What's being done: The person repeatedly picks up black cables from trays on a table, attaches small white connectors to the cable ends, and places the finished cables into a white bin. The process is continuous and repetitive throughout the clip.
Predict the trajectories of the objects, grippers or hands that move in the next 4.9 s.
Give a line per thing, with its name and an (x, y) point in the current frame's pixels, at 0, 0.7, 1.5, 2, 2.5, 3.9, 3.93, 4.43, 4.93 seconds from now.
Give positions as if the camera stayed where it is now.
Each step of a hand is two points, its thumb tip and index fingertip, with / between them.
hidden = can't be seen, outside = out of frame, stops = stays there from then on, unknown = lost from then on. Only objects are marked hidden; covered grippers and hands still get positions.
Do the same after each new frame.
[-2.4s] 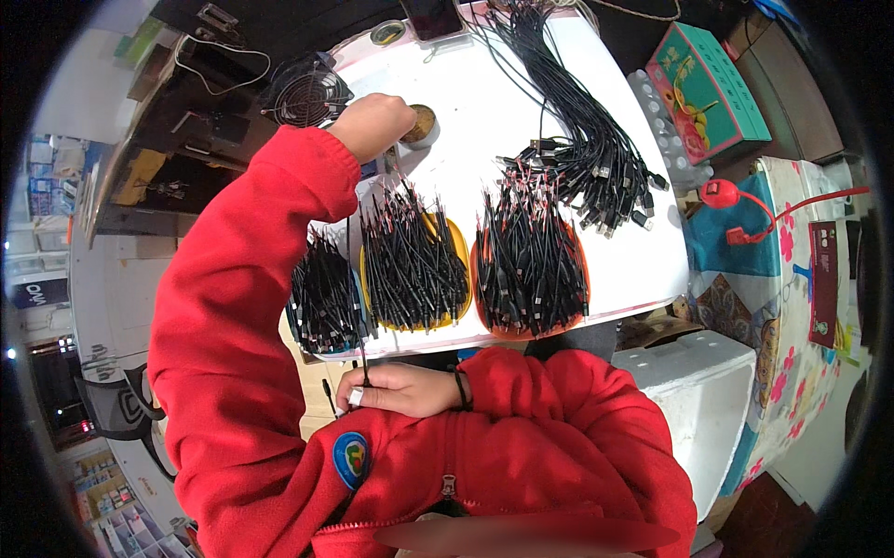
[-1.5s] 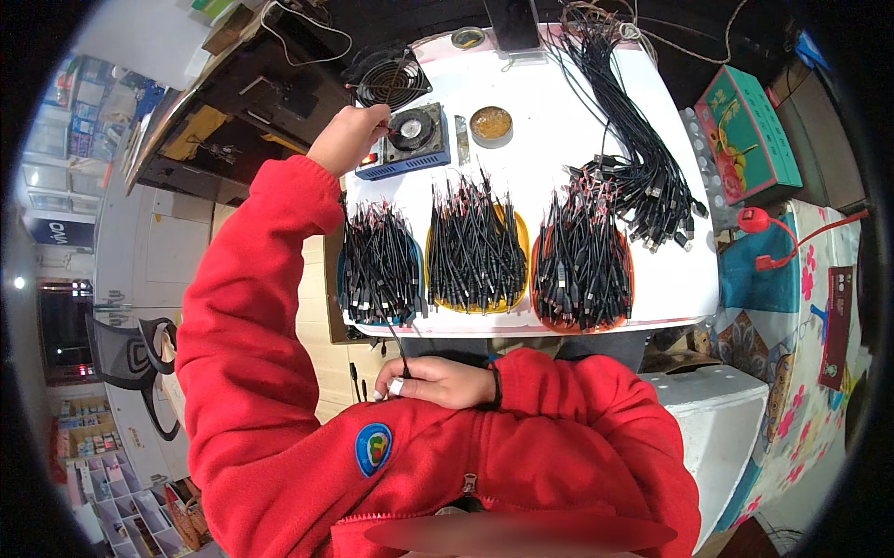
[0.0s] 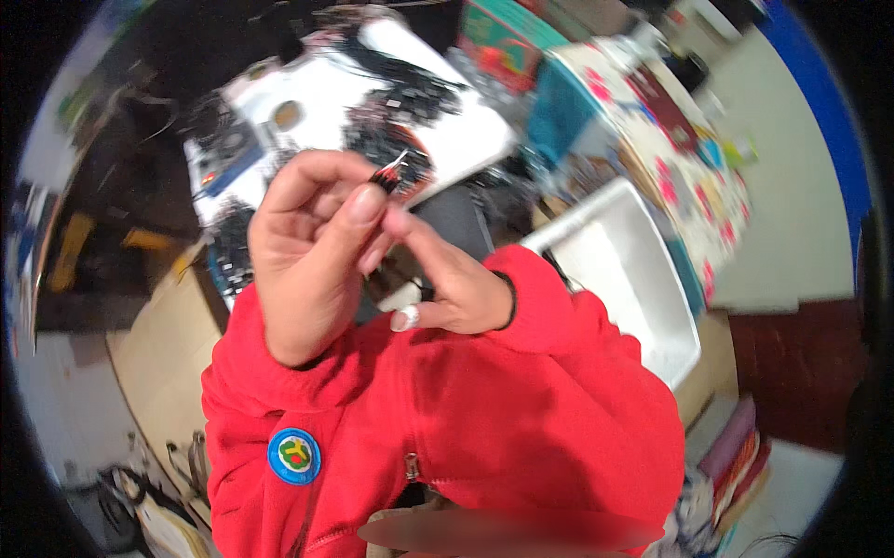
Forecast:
black multi-head cable assembly: (405, 272) (576, 267) hidden hidden hidden hidden hidden hidden hidden
short black cable: hidden hidden (240, 249) (209, 247) (257, 234) (322, 274) (322, 274) (318, 267) (311, 250)
short black cable: hidden hidden hidden (315, 184) (341, 223) (329, 264) (328, 264) (330, 254) (317, 242)
left hand: (364, 189)/(365, 165) (300, 267)/(304, 253) (231, 224)/(225, 230) (202, 221)/(201, 222) (255, 214)/(263, 204) (314, 244)/(333, 257) (315, 245)/(333, 259) (332, 257)/(343, 241) (325, 232)/(335, 228)
right hand: (397, 318)/(389, 214) (581, 287)/(584, 291) (440, 200)/(446, 195) (310, 179)/(321, 173) (324, 227)/(333, 221) (334, 229)/(330, 218) (334, 230)/(331, 218) (346, 222)/(336, 217) (397, 145)/(405, 143)

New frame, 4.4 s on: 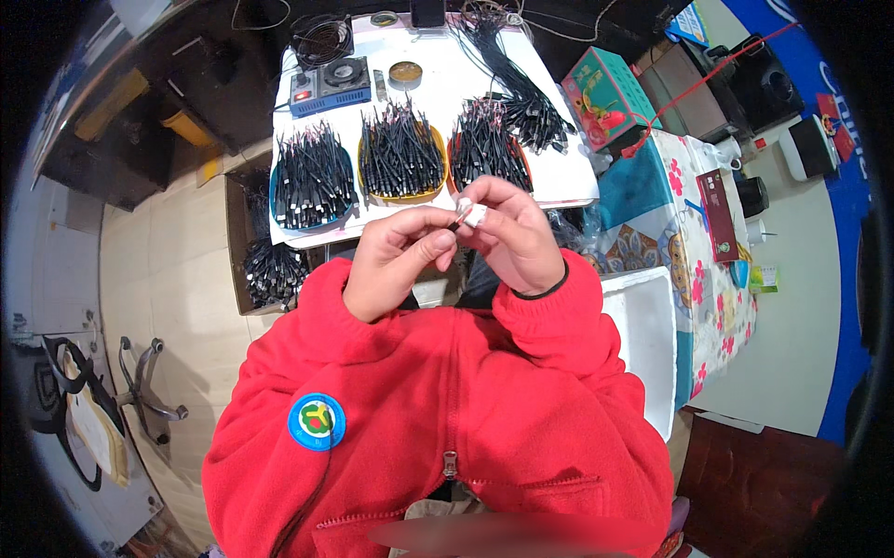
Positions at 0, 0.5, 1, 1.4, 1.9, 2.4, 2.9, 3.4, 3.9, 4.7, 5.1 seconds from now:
short black cable: (426, 240) (407, 218) (411, 217) (429, 224) (429, 227) (433, 238) (425, 243) (438, 253) (443, 255) (416, 222) (412, 220)
short black cable: (444, 233) (417, 213) (421, 212) (432, 228) (433, 227) (438, 238) (429, 243) (442, 253) (447, 256) (420, 222) (416, 220)
short black cable: hidden (511, 164) (512, 168) (491, 213) (477, 224) (469, 220) (452, 235) (449, 250) (453, 254) (424, 220) (419, 217)
long black USB cable: hidden hidden hidden hidden hidden hidden hidden hidden hidden (527, 84) (544, 64)
left hand: (446, 237)/(461, 226) (430, 207)/(440, 208) (430, 203)/(441, 203) (439, 179)/(452, 174) (454, 210)/(462, 198) (455, 225)/(464, 213) (455, 231)/(457, 213) (458, 235)/(472, 237) (463, 246)/(475, 249) (435, 212)/(445, 215) (425, 199)/(440, 201)
right hand: (478, 211)/(466, 201) (509, 156)/(514, 158) (513, 167)/(517, 174) (496, 192)/(499, 188) (484, 224)/(487, 214) (492, 218)/(492, 203) (481, 241)/(493, 230) (485, 232)/(482, 218) (482, 224)/(472, 219) (528, 85)/(537, 82) (543, 52)/(547, 56)

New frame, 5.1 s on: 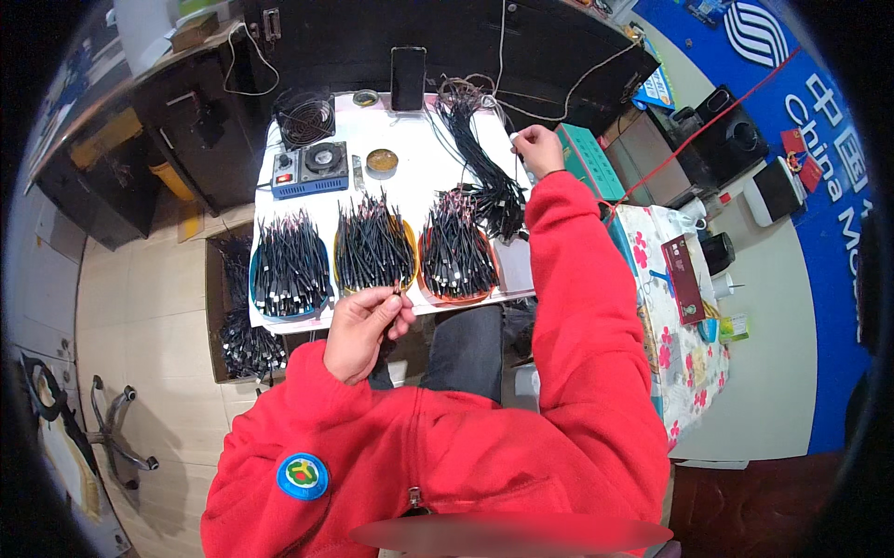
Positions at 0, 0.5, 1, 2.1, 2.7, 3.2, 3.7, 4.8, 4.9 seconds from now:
short black cable: (384, 318) (389, 312) (406, 299) (388, 393) (399, 377) (408, 387) (413, 406) (414, 390) (413, 390)
short black cable: (388, 318) (396, 315) (411, 302) (392, 393) (403, 377) (412, 387) (417, 409) (417, 390) (416, 390)
short black cable: (391, 315) (386, 315) (401, 302) (384, 399) (399, 382) (408, 392) (411, 411) (414, 395) (413, 395)
long black USB cable: (514, 151) (525, 170) (512, 237) (443, 379) (440, 405) (438, 413) (431, 429) (431, 412) (430, 413)
left hand: (396, 299)/(410, 301) (388, 270)/(407, 266) (414, 254)/(430, 245) (399, 374)/(414, 380) (422, 360)/(430, 345) (432, 376)/(440, 366) (425, 384)/(440, 389) stops
right hand: (513, 138)/(517, 142) (540, 134)/(543, 135) (515, 202)/(518, 198) (445, 358)/(438, 338) (455, 352)/(452, 343) (455, 380)/(460, 364) (455, 382)/(453, 368) (445, 371)/(442, 341) (447, 371)/(443, 338)

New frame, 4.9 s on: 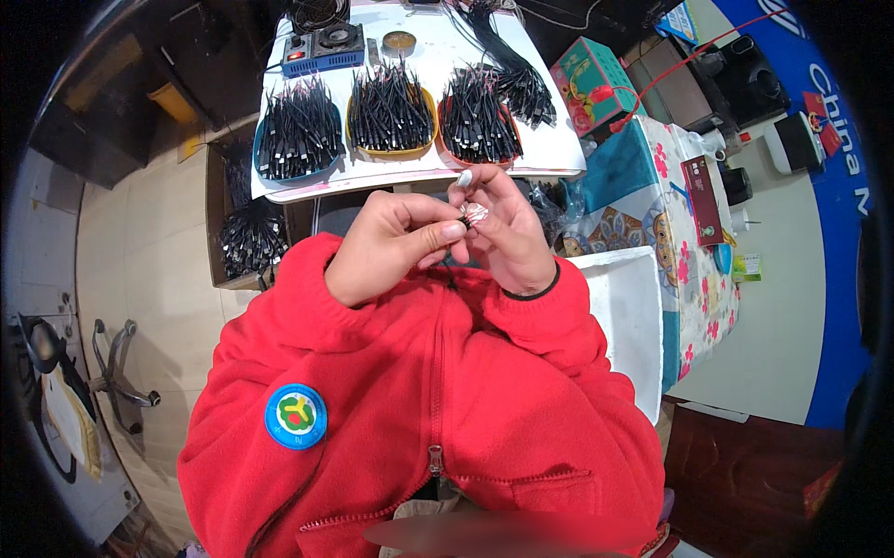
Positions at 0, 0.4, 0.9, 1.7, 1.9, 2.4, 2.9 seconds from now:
short black cable: (433, 237) (433, 246) (427, 241) (419, 257) (418, 255) (398, 252) (415, 267)
short black cable: (437, 237) (437, 246) (431, 241) (423, 257) (422, 255) (401, 257) (419, 267)
short black cable: (433, 243) (433, 252) (428, 247) (421, 263) (420, 260) (398, 261) (415, 271)
long black USB cable: (453, 265) (454, 281) (454, 278) (456, 284) (453, 259) stops
left hand: (457, 226)/(470, 232) (460, 237)/(468, 242) (455, 234)/(458, 243) (453, 263)/(459, 248) (450, 253)/(458, 234) (446, 262)/(457, 242) (448, 264)/(451, 252)
right hand: (474, 212)/(469, 180) (475, 220)/(471, 186) (483, 215)/(486, 225) (486, 251)/(486, 242) (486, 240)/(480, 233) (480, 255)/(477, 241) (481, 261)/(482, 244)

